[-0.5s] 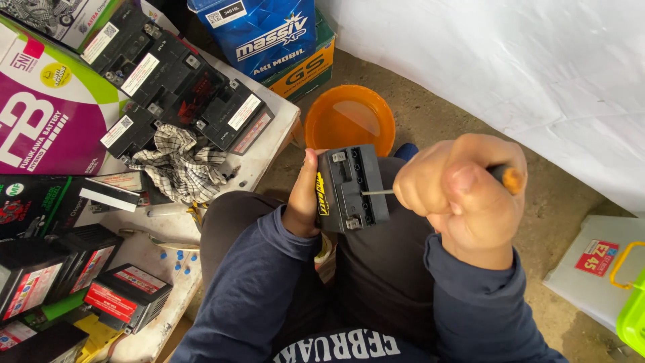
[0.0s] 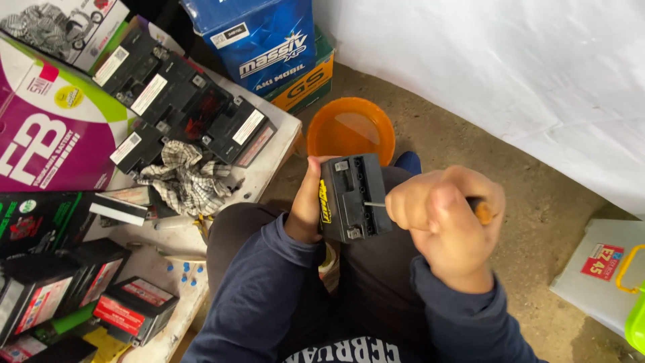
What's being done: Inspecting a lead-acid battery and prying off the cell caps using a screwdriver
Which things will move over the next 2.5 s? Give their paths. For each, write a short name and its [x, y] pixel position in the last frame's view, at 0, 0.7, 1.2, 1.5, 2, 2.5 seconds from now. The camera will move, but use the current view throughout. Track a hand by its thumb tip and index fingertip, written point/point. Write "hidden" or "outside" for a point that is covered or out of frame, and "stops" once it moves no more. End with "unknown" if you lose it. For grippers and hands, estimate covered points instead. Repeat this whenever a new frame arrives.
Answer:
black battery with yellow logo: [353, 198] [357, 197] [363, 200] [360, 207] [358, 196] [362, 188]
screwdriver with orange and black handle: [428, 208] [434, 236] [454, 191] [456, 222] [444, 201] [457, 188]
left hand: [309, 162]/[347, 166] [315, 160]/[348, 163] [323, 160]/[351, 163] [331, 156]/[360, 172] [323, 155]/[354, 164] [319, 156]/[345, 159]
right hand: [449, 192]/[448, 222] [501, 221]/[480, 255] [554, 138]/[529, 189] [506, 229]/[519, 248] [511, 176]/[498, 208] [576, 136]/[530, 185]

